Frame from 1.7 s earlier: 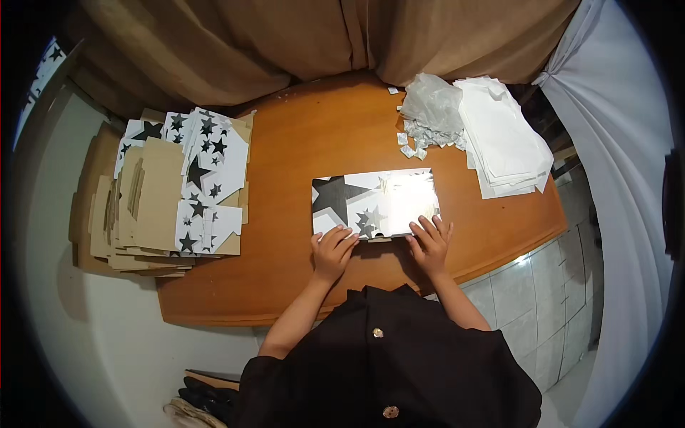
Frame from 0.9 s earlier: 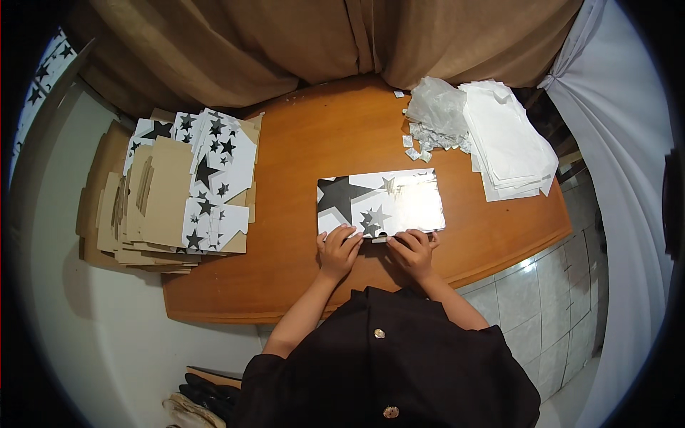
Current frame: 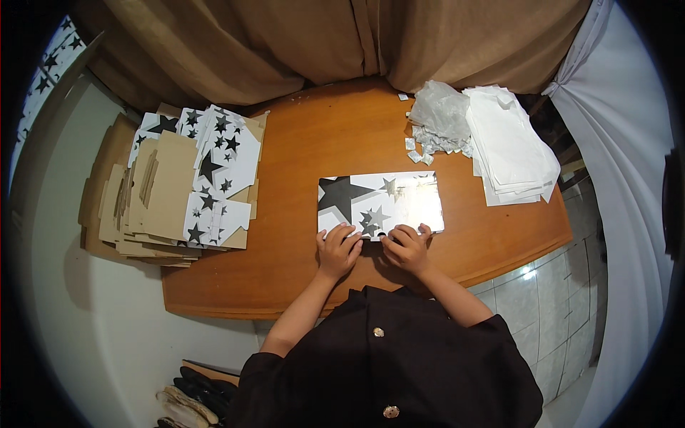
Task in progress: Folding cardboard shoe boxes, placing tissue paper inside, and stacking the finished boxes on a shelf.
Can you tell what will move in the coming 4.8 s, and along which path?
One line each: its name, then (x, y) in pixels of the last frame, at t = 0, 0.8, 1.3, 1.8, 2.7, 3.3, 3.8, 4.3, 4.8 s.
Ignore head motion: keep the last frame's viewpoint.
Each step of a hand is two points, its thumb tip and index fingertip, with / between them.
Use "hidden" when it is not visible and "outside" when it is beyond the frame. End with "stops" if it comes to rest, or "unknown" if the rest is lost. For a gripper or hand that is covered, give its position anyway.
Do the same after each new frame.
star-patterned shoe box: (380, 203) (379, 205) (379, 204) (376, 200) (375, 197) (370, 210) (333, 244) (253, 332) hidden
left hand: (359, 242)/(358, 236) (372, 238)/(365, 217) (371, 238)/(368, 217) (370, 232)/(365, 213) (372, 228)/(366, 212) (349, 254)/(350, 235) (344, 289)/(326, 274) (282, 380)/(265, 353) unknown
right hand: (386, 247)/(385, 239) (389, 247)/(385, 240) (388, 246)/(380, 237) (386, 231)/(385, 216) (388, 228)/(380, 210) (421, 189)/(426, 175) (395, 259)/(391, 248) (339, 362)/(361, 348) unknown

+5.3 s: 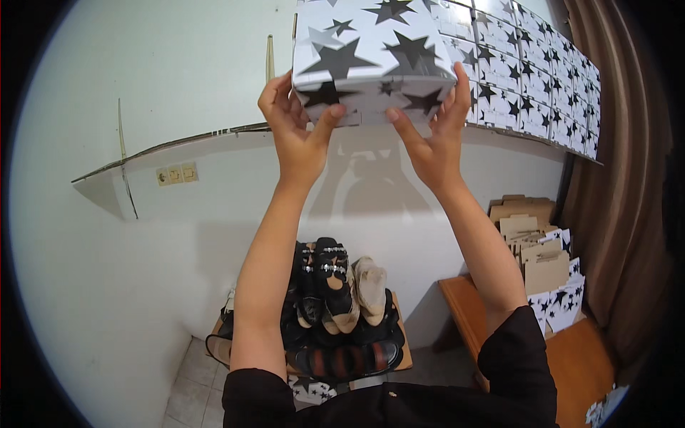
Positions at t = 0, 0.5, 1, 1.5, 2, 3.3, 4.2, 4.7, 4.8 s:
star-patterned shoe box: (371, 59) (382, 39) (381, 47) (381, 44) (381, 44) hidden hidden hidden hidden
star-patterned folding shoe box: (547, 282) (547, 282) (547, 282) (547, 282) (547, 282) (550, 282) (593, 306) (567, 324) (562, 334)
left hand: (343, 107)/(279, 70) (328, 53)/(289, 37) (344, 78)/(337, 59) (362, 209)/(359, 189) (378, 359)/(377, 352) (519, 319)/(529, 318) (557, 285)/(559, 290) (545, 312)/(549, 313) (543, 315)/(547, 318)
right hand: (394, 116)/(451, 68) (409, 57)/(431, 36) (381, 71)/(391, 63) (436, 221)/(444, 203) (491, 360)/(509, 350) (507, 383)/(515, 379) (595, 400)/(590, 406) (573, 375)/(580, 377) (578, 384)/(571, 381)

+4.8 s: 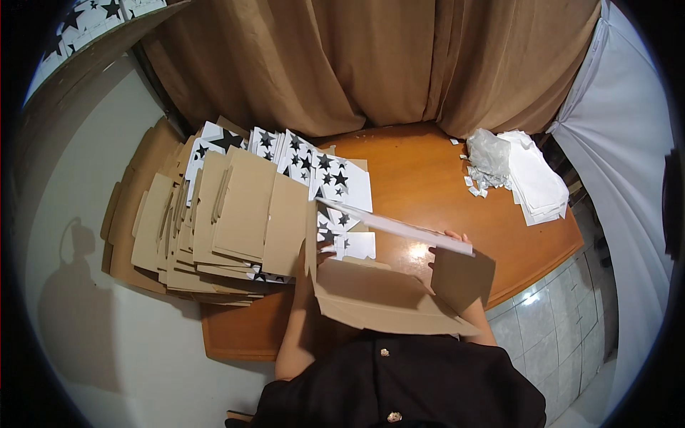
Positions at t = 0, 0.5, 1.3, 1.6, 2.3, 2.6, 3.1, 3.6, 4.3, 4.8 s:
star-patterned folding shoe box: (394, 273) (428, 266) (481, 256) (485, 246) (485, 263) (520, 243) (516, 246) (504, 247) (511, 241) (518, 237)
left hand: (315, 249)/(318, 235) (346, 235)/(352, 235) (391, 243)/(395, 246) (403, 251)/(399, 252) (412, 224)/(407, 215) (453, 295)/(452, 266) (457, 271)/(446, 251) (450, 254)/(427, 224) (433, 257)/(441, 248) (442, 269)/(443, 255)
right hand: (466, 238)/(445, 236) (502, 227)/(482, 221) (520, 228)/(514, 220) (503, 242)/(497, 246) (530, 242)/(526, 241) (537, 239)/(523, 233) (522, 255)/(528, 230) (520, 243)/(524, 227) (510, 245)/(516, 236) (497, 250)/(511, 221)

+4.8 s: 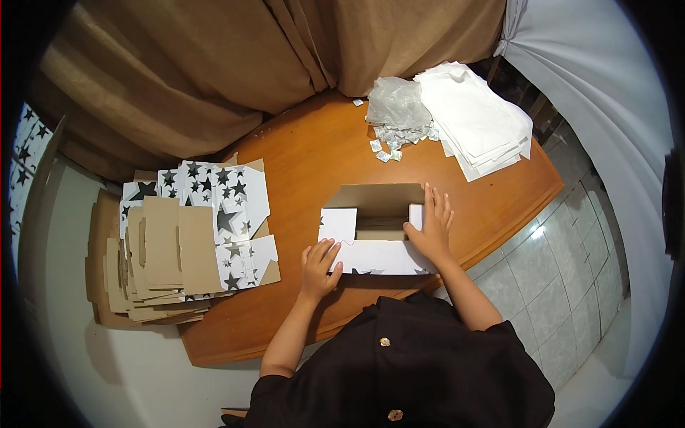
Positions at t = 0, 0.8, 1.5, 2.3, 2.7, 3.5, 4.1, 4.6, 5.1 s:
star-patterned folding shoe box: (377, 235) (382, 238) (381, 240) (379, 239) (382, 214) (385, 221) stops
left hand: (340, 263)/(338, 247) (345, 257)/(338, 240) (347, 243)/(311, 223) (306, 220)/(322, 224) (325, 249)/(320, 223) (349, 275)/(346, 263) (377, 260)/(372, 235) (363, 238)/(369, 218) (332, 248)/(324, 231)
right hand: (414, 228)/(428, 187) (425, 225)/(438, 190) (423, 227)/(430, 206) (456, 204)/(439, 210) (468, 211)/(458, 205) (443, 244)/(441, 230) (399, 261)/(411, 234) (390, 241)/(383, 230) (353, 258)/(343, 250)

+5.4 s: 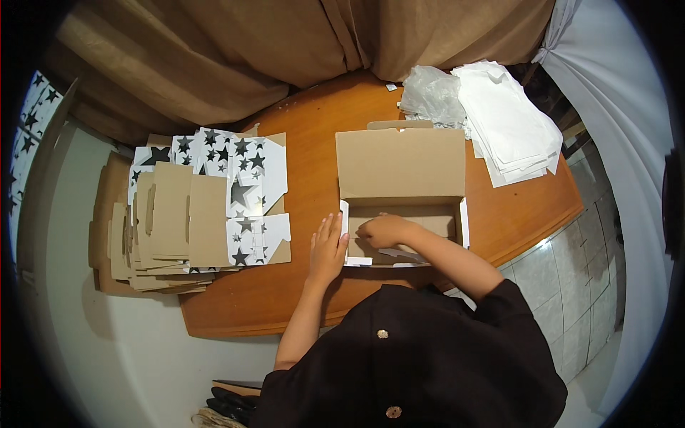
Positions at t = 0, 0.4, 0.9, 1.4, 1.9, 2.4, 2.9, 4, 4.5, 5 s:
star-patterned folding shoe box: (402, 212) (398, 216) (391, 200) (393, 192) stops
white tissue paper sheet: (510, 116) (510, 116) (509, 118) (510, 123) (511, 190) (467, 140) (398, 184) (403, 211) (395, 213) (401, 207)
left hand: (345, 236)/(338, 215) (419, 274)/(424, 240) (412, 252)/(417, 231) (408, 239)/(403, 208) (453, 230)/(460, 187) (393, 144)/(391, 145) (348, 142)/(342, 139) (407, 230)/(422, 221) (407, 233)/(425, 226) (388, 228)/(390, 208)
right hand: (370, 241)/(365, 238) (471, 206)/(468, 192) (499, 168)/(502, 154) (491, 174)/(490, 168) (497, 230)/(494, 228) (501, 229)/(516, 194) (443, 228)/(454, 219) (449, 242)/(452, 232) (473, 197)/(469, 194) (443, 143)/(449, 135)

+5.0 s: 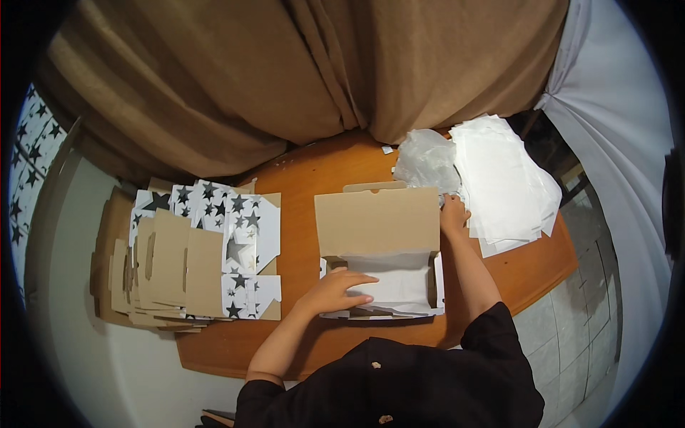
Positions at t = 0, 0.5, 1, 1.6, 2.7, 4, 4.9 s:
star-patterned folding shoe box: (380, 262) (382, 261) (380, 264) (379, 266) (379, 266) (377, 288) (377, 283)
small silica gel packet: hidden (453, 205) (393, 296) (420, 265) (409, 276) (391, 289) hidden
left hand: (370, 302)/(375, 282) (367, 310)/(364, 307) (372, 312)/(371, 308) (377, 282)/(379, 272) (373, 299)/(382, 282) (373, 324)/(383, 315) (342, 315)/(322, 290)
right hand: (437, 207)/(443, 198) (453, 209)/(456, 208) (393, 299)/(395, 295) (411, 279)/(418, 275) (414, 287)/(416, 285) (418, 284)/(453, 256) (409, 313)/(422, 296)

